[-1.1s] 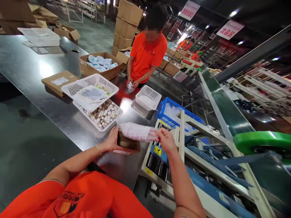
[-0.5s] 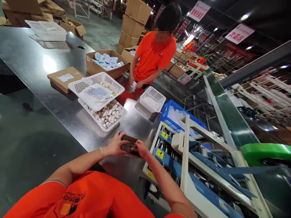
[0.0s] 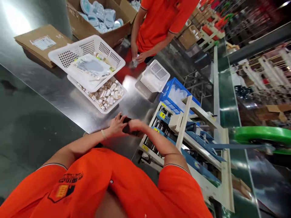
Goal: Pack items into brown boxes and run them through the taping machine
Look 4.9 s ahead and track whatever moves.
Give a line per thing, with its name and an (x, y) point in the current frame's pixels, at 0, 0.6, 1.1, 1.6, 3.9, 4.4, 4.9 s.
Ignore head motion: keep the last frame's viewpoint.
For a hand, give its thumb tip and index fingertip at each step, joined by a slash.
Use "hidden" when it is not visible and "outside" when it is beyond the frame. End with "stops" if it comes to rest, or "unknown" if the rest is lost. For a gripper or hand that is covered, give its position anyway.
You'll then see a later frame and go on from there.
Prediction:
flat printed plastic packet: (92, 67) (92, 67) (92, 67) (92, 67) (139, 118) (126, 127) (129, 127)
left hand: (127, 133)/(128, 123) (128, 134)/(127, 124) (128, 133)/(128, 118) (128, 132)/(127, 118) (118, 116)/(118, 112) (118, 116)/(115, 115) (127, 133)/(124, 126)

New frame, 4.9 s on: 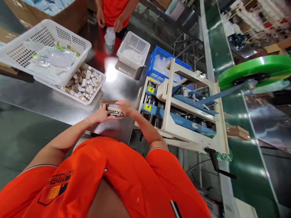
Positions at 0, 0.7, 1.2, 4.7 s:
small brown cardboard box: (112, 110) (115, 111) (125, 98) hidden
left hand: (115, 118)/(112, 113) (114, 112)/(109, 102) (120, 106)/(119, 91) outside

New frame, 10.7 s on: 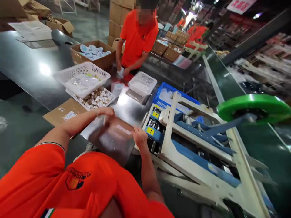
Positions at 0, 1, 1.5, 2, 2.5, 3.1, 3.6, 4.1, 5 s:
small brown cardboard box: (121, 128) (132, 125) (129, 124) (127, 124) (120, 122) (116, 122) (119, 121) stops
plastic bag of round white pads: (118, 90) (118, 90) (118, 90) (118, 90) (118, 90) (118, 86) (132, 96) (126, 105) (123, 104)
left hand: (115, 115)/(112, 116) (125, 120)/(124, 113) (129, 121)/(126, 119) (128, 116)/(123, 105) (112, 125)/(118, 112) (111, 128)/(119, 119) (112, 126)/(116, 115) stops
right hand: (133, 131)/(133, 125) (131, 121)/(131, 123) (135, 118)/(133, 120) (126, 129)/(134, 118) (113, 113)/(115, 111) (119, 86)/(118, 87) (143, 97)/(145, 98) (137, 104)/(139, 107) (135, 105)/(137, 106)

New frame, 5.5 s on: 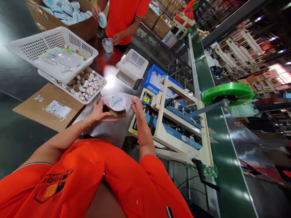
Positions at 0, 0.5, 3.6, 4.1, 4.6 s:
small brown cardboard box: (114, 114) (107, 112) hidden (97, 107) (111, 107)

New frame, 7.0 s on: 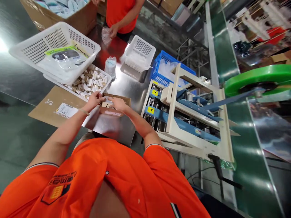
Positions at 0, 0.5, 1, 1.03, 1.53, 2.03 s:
small brown cardboard box: (115, 105) (115, 105) (115, 104) (115, 104) (116, 103) (135, 95)
flat printed plastic packet: (108, 104) (114, 106) (115, 104) (115, 102) hidden hidden
left hand: (104, 99)/(100, 98) (111, 111)/(109, 107) (113, 110)/(110, 105) (113, 109)/(110, 104) (114, 107)/(110, 94) (132, 100)/(129, 87)

